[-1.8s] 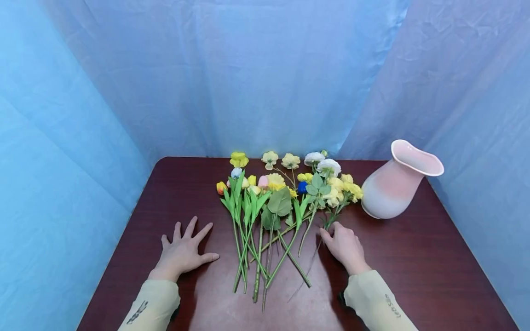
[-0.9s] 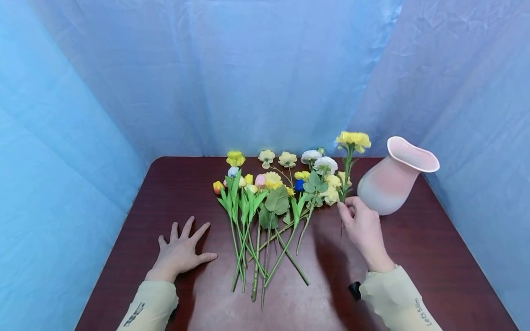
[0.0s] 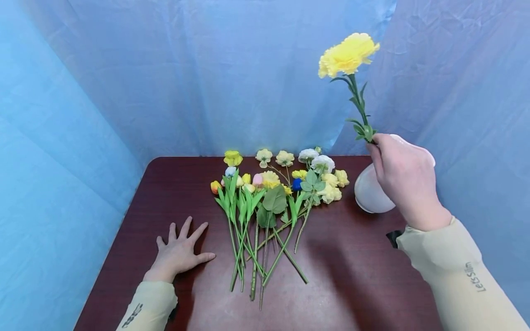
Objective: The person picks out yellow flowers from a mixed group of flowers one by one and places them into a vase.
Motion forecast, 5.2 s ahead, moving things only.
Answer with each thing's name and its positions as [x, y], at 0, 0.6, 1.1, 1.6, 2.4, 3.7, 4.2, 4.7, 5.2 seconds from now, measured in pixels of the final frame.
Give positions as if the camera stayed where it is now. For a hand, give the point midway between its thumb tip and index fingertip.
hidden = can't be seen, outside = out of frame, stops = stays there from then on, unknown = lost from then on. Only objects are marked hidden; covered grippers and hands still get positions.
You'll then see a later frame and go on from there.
yellow carnation: [359, 103] [329, 114] [319, 127] [317, 139] [348, 127] [403, 121] stops
pale blue tulip: [231, 197] [231, 197] [231, 197] [231, 197] [231, 197] [231, 197] [231, 197] [233, 189] [223, 171]
right hand: [372, 143] [364, 138] [368, 142] [372, 152] [378, 143] [426, 156] [377, 186] [332, 219] [321, 243]

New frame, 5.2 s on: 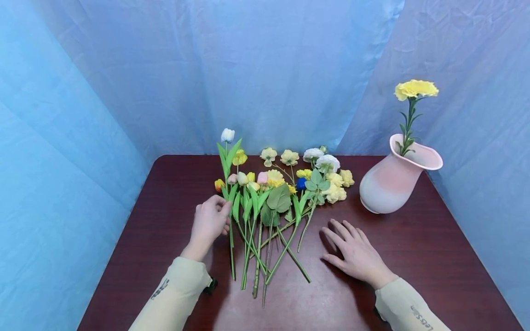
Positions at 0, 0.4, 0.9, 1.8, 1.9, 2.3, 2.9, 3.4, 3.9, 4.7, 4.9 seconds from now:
pale blue tulip: [227, 169] [195, 175] [185, 193] [177, 202] stops
pink tulip: [231, 198] [231, 198] [231, 198] [231, 198] [231, 198] [231, 198] [231, 205] [230, 205] [201, 205] [191, 208] [189, 210]
left hand: [232, 204] [201, 205] [189, 219] [187, 224] [191, 222] [210, 222] [236, 233] [243, 231] [220, 229] [209, 229] [217, 227]

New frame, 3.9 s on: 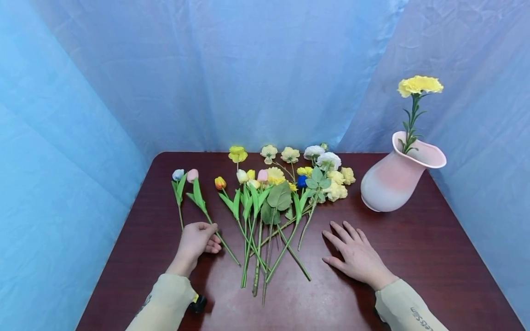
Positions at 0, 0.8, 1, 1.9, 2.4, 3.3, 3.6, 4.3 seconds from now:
pink tulip: [200, 203] [190, 207] [185, 209] stops
orange-yellow tulip: [234, 210] [234, 210] [234, 210] [234, 210] [234, 210] [242, 213] [242, 209] [248, 196]
left hand: [220, 227] [209, 228] [217, 226] [235, 236] [235, 236] unknown

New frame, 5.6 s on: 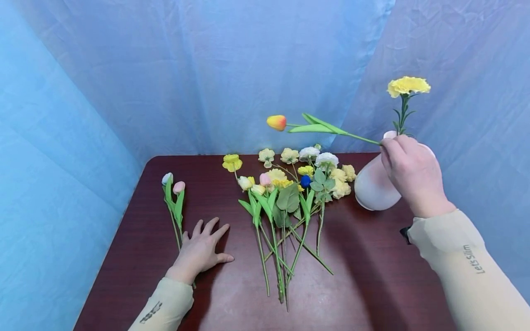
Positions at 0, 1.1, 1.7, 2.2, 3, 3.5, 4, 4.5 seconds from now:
orange-yellow tulip: [333, 130] [381, 107] [395, 139] stops
right hand: [386, 145] [404, 148] [404, 151] [378, 161] [298, 219] [269, 233] [258, 244] [261, 238]

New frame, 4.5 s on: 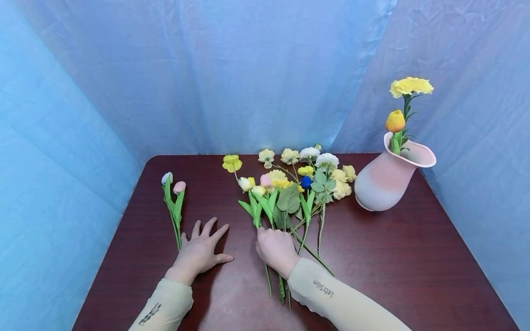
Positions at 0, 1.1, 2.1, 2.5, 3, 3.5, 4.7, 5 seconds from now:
cream tulip: [255, 212] [265, 204] [312, 162] [337, 150] [364, 138] [400, 124] [403, 152] [403, 152]
right hand: [262, 239] [287, 216] [342, 162] [370, 151] [383, 143] [405, 141] [391, 172] [361, 186]

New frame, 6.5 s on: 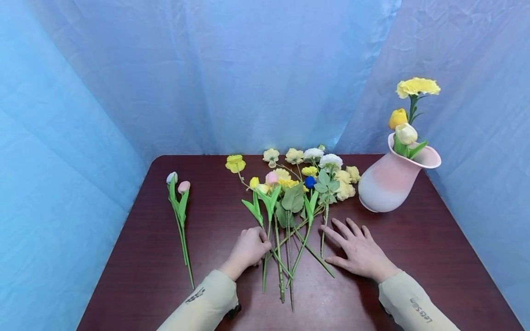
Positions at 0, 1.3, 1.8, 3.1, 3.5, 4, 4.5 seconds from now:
pink tulip: [270, 207] [211, 201] stops
yellow sunflower with broad leaves: [289, 208] [289, 208] [289, 208] [289, 208] [290, 209] [286, 205] [286, 196]
left hand: [267, 243] [209, 232] [220, 225] unknown

